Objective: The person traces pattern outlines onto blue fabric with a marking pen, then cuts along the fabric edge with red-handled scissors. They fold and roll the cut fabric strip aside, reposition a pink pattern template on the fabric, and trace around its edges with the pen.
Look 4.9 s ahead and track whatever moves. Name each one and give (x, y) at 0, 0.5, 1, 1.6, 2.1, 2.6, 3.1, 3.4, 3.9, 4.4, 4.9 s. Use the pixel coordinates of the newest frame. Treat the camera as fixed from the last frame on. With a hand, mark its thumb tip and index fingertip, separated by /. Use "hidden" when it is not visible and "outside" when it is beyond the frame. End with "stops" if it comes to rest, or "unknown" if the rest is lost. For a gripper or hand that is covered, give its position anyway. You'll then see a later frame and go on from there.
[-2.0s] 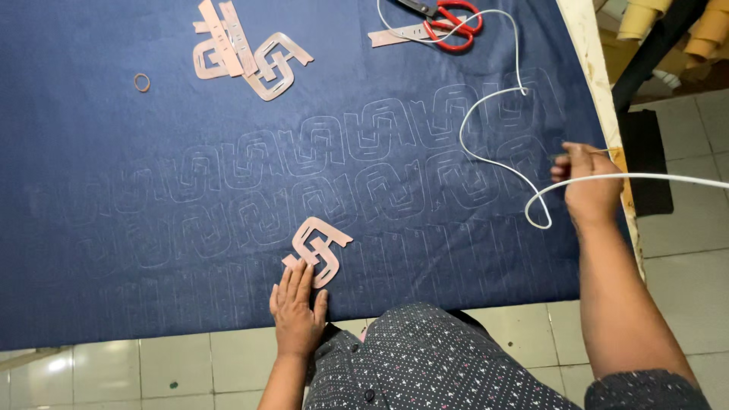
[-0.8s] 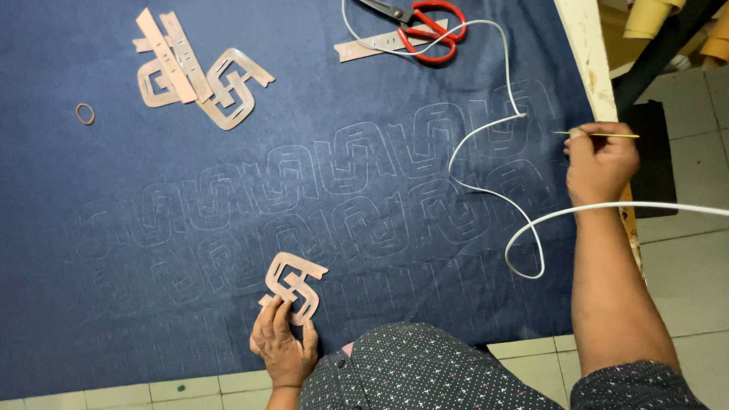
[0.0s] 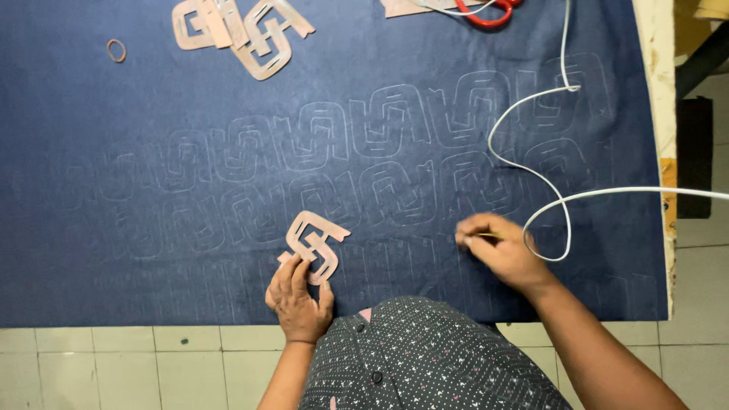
pink interlocking pattern template: (313, 246) (317, 241) (313, 238) (310, 238) (306, 237) (199, 161) (189, 154) (184, 154) (178, 156) (120, 168) (101, 158)
thin gold marking pen: (483, 236) (468, 84) (461, 77) (455, 120) (444, 119) (356, 91) (278, 104) (255, 99) (256, 102) (239, 167) (259, 161)
left hand: (328, 285)/(306, 260) (329, 280)/(308, 255) (325, 276)/(304, 252) (322, 275)/(300, 251) (319, 275)/(296, 250) (230, 203)/(195, 178) (219, 198)/(183, 172) (213, 199)/(178, 174) (208, 200)/(172, 174) (145, 215)/(113, 180) (107, 208)/(91, 171)
right hand: (470, 241)/(464, 233) (451, 84)/(453, 78) (447, 81)/(449, 78) (436, 119)/(438, 116) (431, 122)/(430, 117) (341, 100)/(340, 95) (265, 107)/(264, 101) (243, 100)/(245, 98) (245, 104)/(245, 100) (226, 162)/(231, 159) (246, 154)/(252, 152)

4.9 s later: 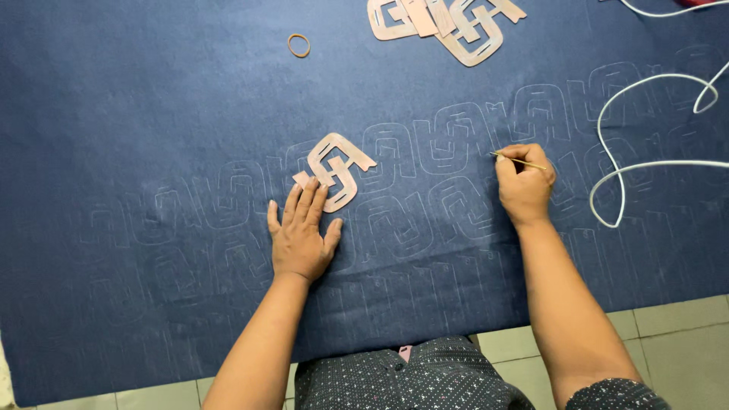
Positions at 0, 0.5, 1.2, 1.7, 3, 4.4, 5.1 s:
pink interlocking pattern template: (335, 171) (300, 162) (258, 167) (260, 170) (176, 186) (137, 223) (129, 231)
thin gold marking pen: (519, 161) (482, 149) (356, 146) (362, 150) (374, 189) (225, 185) (220, 224)
left hand: (339, 223)/(323, 185) (310, 212)/(289, 180) (272, 214)/(248, 184) (276, 216)/(252, 186) (192, 230)/(168, 202) (140, 268)/(123, 237) (134, 270)/(113, 243)
right hand: (503, 155)/(507, 154) (465, 147)/(467, 143) (344, 146)/(346, 143) (353, 149)/(353, 147) (359, 183)/(364, 182) (216, 185)/(218, 181) (209, 222)/(210, 219)

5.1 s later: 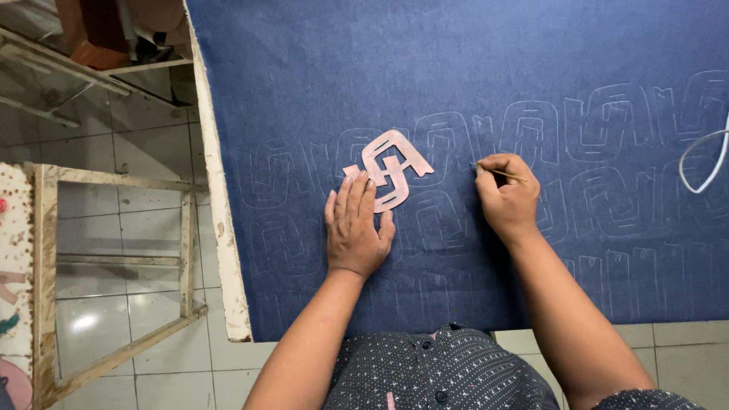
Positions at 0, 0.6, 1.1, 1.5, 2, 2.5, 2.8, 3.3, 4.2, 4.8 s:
pink interlocking pattern template: (388, 170) (394, 179) (387, 228) (365, 208) (370, 210) (366, 217) (365, 220) (368, 209) (335, 182) (326, 179)
thin gold marking pen: (499, 172) (508, 172) (403, 185) (347, 161) (333, 153) (328, 185) (325, 189) (360, 190) (583, 252) (621, 253)
blue fabric sheet: (469, 167) (469, 167) (469, 167) (469, 167) (469, 167) (469, 167) (469, 167) (469, 167) (523, 203) (559, 186)
left hand: (387, 214)/(370, 182) (387, 227)/(374, 195) (352, 275)/(346, 246) (325, 258)/(314, 228) (318, 257)/(311, 228) (315, 258)/(308, 231) (313, 259)/(306, 232) (315, 261)/(308, 234) (364, 282)/(340, 250) (376, 280)/(356, 245)
right hand: (482, 169)/(484, 165) (485, 167)/(489, 163) (388, 186)/(389, 181) (333, 162)/(332, 157) (323, 153)/(321, 149) (316, 186)/(312, 181) (314, 188)/(311, 183) (348, 192)/(341, 190) (584, 253)/(593, 237) (625, 252)/(640, 231)

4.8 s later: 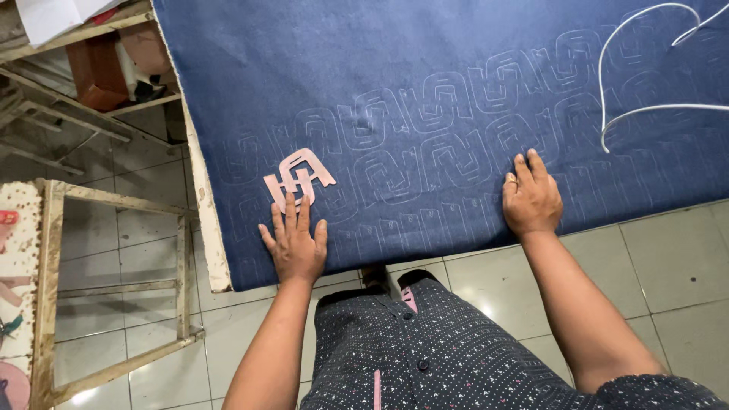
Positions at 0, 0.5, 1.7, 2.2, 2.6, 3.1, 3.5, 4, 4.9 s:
pink interlocking pattern template: (297, 179) (296, 182) (311, 178) (299, 174) (290, 107) (275, 106) (275, 106) (275, 106) hidden
thin gold marking pen: (509, 178) (535, 153) outside hidden hidden hidden hidden outside hidden
blue fabric sheet: (444, 128) (431, 93) (478, 78) (484, 76) (469, 78) (467, 65) (492, 41) (542, 20) (588, 2)
left hand: (322, 223)/(304, 197) (317, 205)/(298, 181) (385, 143)/(356, 126) (402, 116)/(376, 98) (399, 40)/(372, 24) (472, 41)/(447, 17) (546, 30)/(522, 9) (568, 21)/(543, 2) outside
right hand: (511, 176)/(518, 157) (534, 152)/(537, 148) outside (654, 41)/(658, 23) outside outside outside outside outside

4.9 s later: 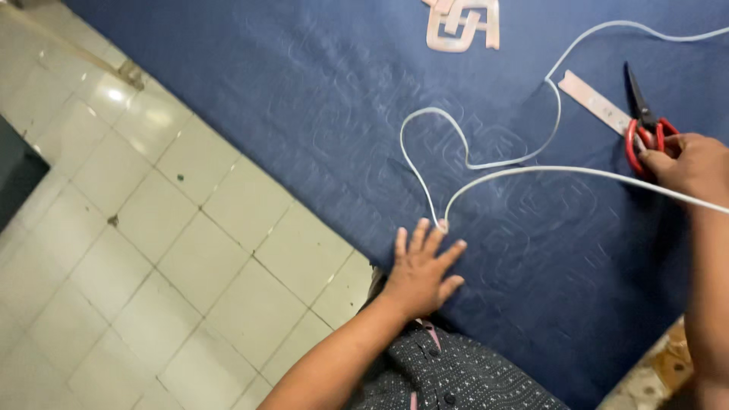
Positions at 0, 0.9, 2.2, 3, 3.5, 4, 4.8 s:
red-handled scissors: (647, 123) outside outside outside outside (556, 390) (473, 320)
blue fabric sheet: (456, 148) (511, 229) (557, 248) (552, 259) (539, 262) (528, 262) (502, 279)
left hand: (459, 283)/(460, 244) (507, 374)/(507, 342) (570, 393)/(567, 390) outside outside outside outside
right hand: (638, 149)/(663, 143) (633, 405)/(618, 385) outside/(600, 402) (568, 383)/(565, 382) (544, 361)/(541, 362) (524, 341)/(530, 348) (464, 300)/(469, 302)

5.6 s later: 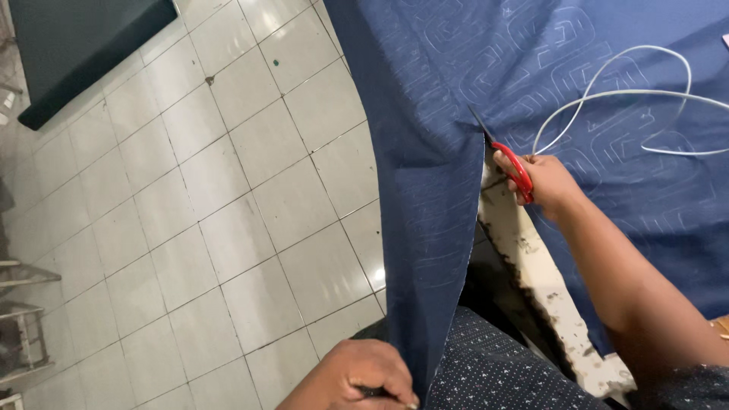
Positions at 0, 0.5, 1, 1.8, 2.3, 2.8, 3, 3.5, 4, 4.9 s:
red-handled scissors: (501, 154) (487, 132) (495, 160) (468, 135) (442, 85) (423, 51) (417, 45) (433, 67) (419, 54) outside
blue fabric sheet: (541, 154) (516, 101) (531, 56) (535, 36) (506, 4) outside outside outside outside outside
left hand: (407, 409)/(405, 403) (339, 321)/(347, 325) (458, 155)/(439, 108) (441, 143)/(437, 135) (428, 129)/(418, 128) (401, 104)/(390, 103) (377, 66)/(362, 72) (403, 46)/(386, 25) (391, 39)/(386, 39) outside
right hand: (498, 153)/(501, 172) (482, 136)/(492, 158) (494, 167)/(494, 177) (469, 140)/(472, 153) (441, 89)/(445, 113) (421, 51)/(428, 77) (416, 47)/(421, 72) (435, 68)/(436, 83) (423, 54)/(423, 69) outside/(391, 15)

